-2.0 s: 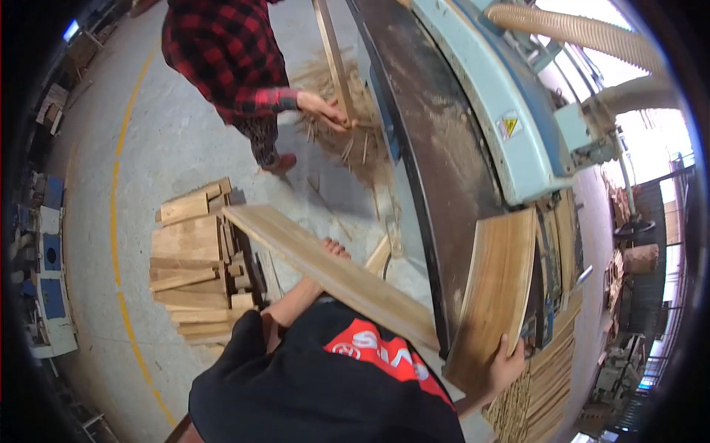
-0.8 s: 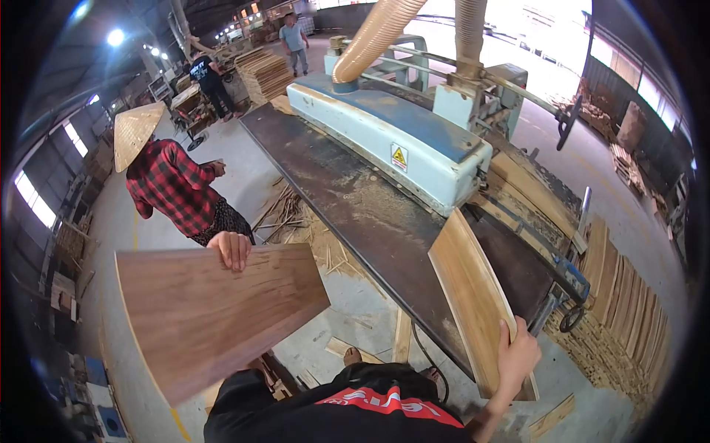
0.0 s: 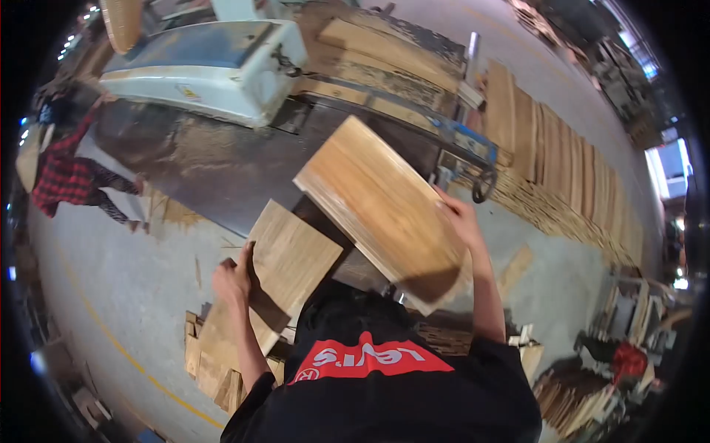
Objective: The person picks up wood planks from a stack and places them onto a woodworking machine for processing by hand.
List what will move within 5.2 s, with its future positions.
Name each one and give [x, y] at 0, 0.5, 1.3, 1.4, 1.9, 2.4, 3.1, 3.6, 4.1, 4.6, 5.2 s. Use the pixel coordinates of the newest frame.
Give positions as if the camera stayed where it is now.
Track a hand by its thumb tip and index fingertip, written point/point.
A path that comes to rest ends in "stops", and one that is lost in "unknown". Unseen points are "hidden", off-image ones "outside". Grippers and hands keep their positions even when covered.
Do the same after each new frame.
wide wood plank with pale edges: [383, 210] [366, 180] [399, 232] [399, 232] [400, 191] [407, 194] [455, 175] [426, 182] [398, 173] [371, 153] [319, 135]
pale rectangular wood plank: [272, 282] [288, 246] [365, 130] [385, 164] [417, 80] stops
left hand: [249, 247]/[236, 271] [305, 214]/[272, 223] [336, 127]/[327, 157] [351, 127]/[349, 149] [455, 223]/[396, 227] [436, 236]/[414, 248] [519, 217]/[490, 199] [475, 239]/[422, 231] [445, 227]/[401, 221] [430, 203]/[384, 194] [387, 181]/[331, 176]
right hand: [439, 206]/[438, 189] [411, 167]/[416, 153] [421, 208]/[415, 218] [433, 173]/[424, 184] [445, 71]/[440, 67] [452, 198]/[440, 175] [480, 195]/[445, 159] [457, 165]/[436, 151] [449, 191]/[438, 179] [413, 167]/[403, 154] [359, 141]/[352, 134]

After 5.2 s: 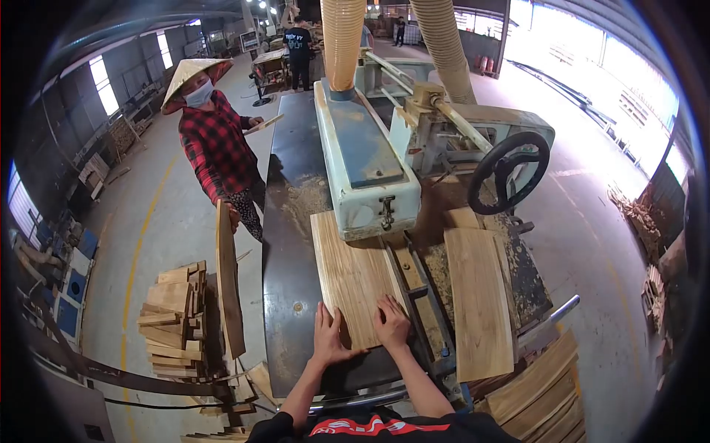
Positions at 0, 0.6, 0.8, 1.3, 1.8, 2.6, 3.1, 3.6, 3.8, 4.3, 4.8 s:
wide wood plank with pale edges: [357, 279] [349, 285] [346, 286] [348, 279] [342, 262] [312, 184] stops
wood plank with ragged bark edge: [229, 279] [229, 279] [218, 316] [238, 301] [244, 372] [330, 397] [387, 354] [392, 321] [390, 313] [372, 298] [368, 281]
left hand: [365, 351]/[337, 309] [230, 313]/[211, 306] [240, 319]/[237, 313] [243, 319]/[251, 317] [249, 360]/[275, 357] [345, 383]/[348, 377] [398, 413]/[366, 368] [386, 380]/[368, 336] [384, 369]/[366, 326] [376, 347]/[359, 307] [366, 321]/[352, 280]
right hand: [379, 309]/[381, 301] [376, 303]/[378, 292] [377, 303]/[379, 293] [375, 292]/[376, 285] [366, 270]/[368, 267] [374, 428]/[371, 398] [415, 395]/[409, 392] [405, 365]/[395, 375] [404, 356]/[392, 366] [390, 341]/[390, 349] unknown

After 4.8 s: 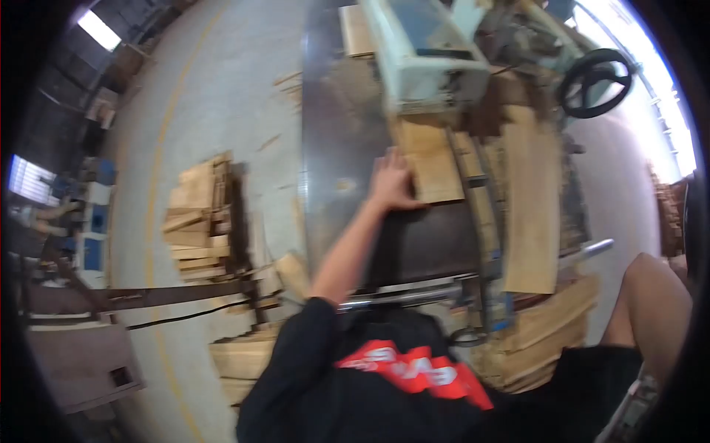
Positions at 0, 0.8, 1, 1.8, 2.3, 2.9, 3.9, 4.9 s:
pale rectangular wood plank: [531, 206] [531, 206] [531, 206] [555, 230] [459, 274] [457, 231] [442, 152] [398, 117]
wood plank with ragged bark edge: [429, 158] [430, 133] [430, 133] hidden hidden hidden hidden hidden
left hand: [420, 206]/[406, 157] [415, 185]/[397, 154] [415, 203]/[397, 177] [426, 254]/[409, 231] [443, 342]/[405, 305] [433, 297]/[410, 261] [423, 214]/[395, 173] [421, 156]/[377, 119]

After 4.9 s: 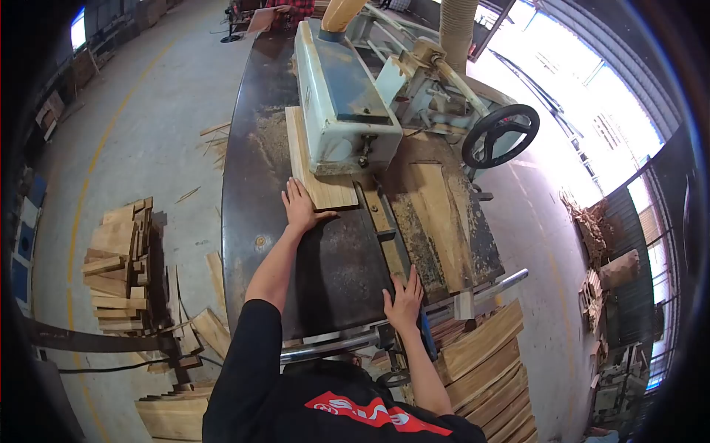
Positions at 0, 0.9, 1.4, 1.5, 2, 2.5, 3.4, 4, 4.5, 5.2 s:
pale rectangular wood plank: [316, 177] [326, 118] [326, 118] [326, 118] [326, 118] hidden hidden hidden hidden hidden
left hand: [334, 215]/[295, 179] [328, 214]/[296, 175] [333, 224]/[309, 197] [331, 227]/[308, 202] [312, 314]/[281, 303] outside outside outside outside outside
right hand: [386, 291]/[394, 276] [388, 291]/[396, 279] [390, 293]/[397, 280] [390, 294]/[397, 281] [389, 293]/[395, 281] [385, 283]/[390, 269] [260, 425]/[255, 418] outside outside outside

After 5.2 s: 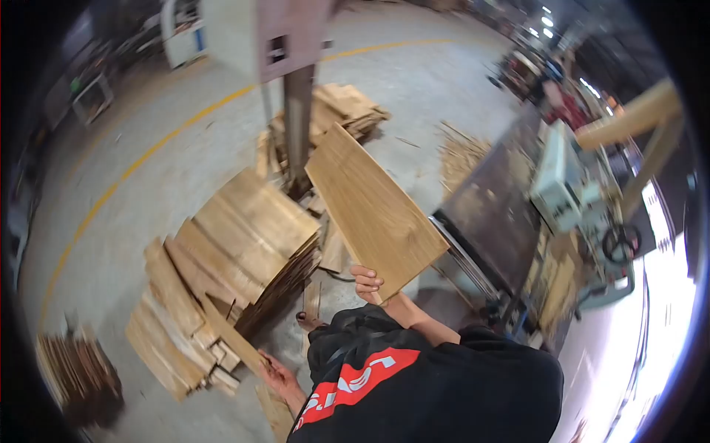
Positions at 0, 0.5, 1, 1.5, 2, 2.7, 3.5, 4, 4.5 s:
wide brown wood plank: [373, 210] [472, 251] [509, 289] [498, 272] [501, 263] [508, 236] [499, 206] [494, 192] [506, 202]
narrow wood plank: [235, 336] [303, 232] [456, 226] [465, 214] [463, 210] [463, 210] hidden hidden [476, 206]
left hand: [259, 365]/[259, 352] [316, 308]/[319, 295] [444, 269]/[445, 265] [467, 259]/[461, 261] [487, 301]/[498, 258] [500, 265]/[507, 234] unknown
right hand: [376, 257]/[372, 265] [490, 294]/[499, 282] [498, 327]/[492, 323] [483, 284]/[480, 276] [480, 270]/[478, 268] [516, 255]/[515, 257] unknown

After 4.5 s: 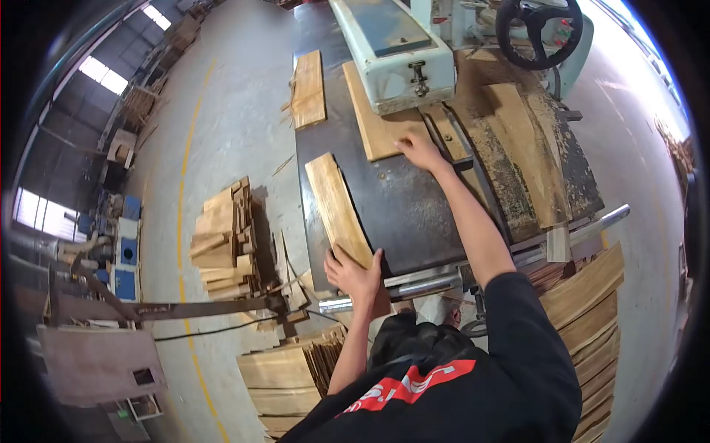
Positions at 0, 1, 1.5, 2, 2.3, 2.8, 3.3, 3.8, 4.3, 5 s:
wood plank with ragged bark edge: [308, 89] [308, 89] [308, 89] [308, 89] [308, 89] [308, 89] [308, 89] [306, 100] [335, 183] [411, 227]
wide brown wood plank: [379, 124] [337, 42] stops
narrow wood plank: [342, 221] [418, 247] [436, 246] [446, 211] [439, 189] [419, 161] [404, 143] [397, 130] [397, 130] hidden
left hand: [381, 252]/[334, 243] [428, 281]/[422, 264] [436, 271]/[429, 257] [446, 247]/[436, 226] [442, 228]/[430, 205] [432, 188]/[412, 164] [357, 132]/[347, 125] [320, 132]/[302, 141] [316, 249]/[334, 246] [418, 310]/[390, 280]
right hand: [394, 147]/[400, 146] [436, 307]/[443, 277] [449, 325]/[451, 302] [465, 281]/[455, 289] [457, 261]/[447, 278] [445, 218]/[438, 233] [435, 186]/[430, 200] [420, 165]/[416, 177] [401, 183]/[401, 189] [441, 268]/[433, 263]

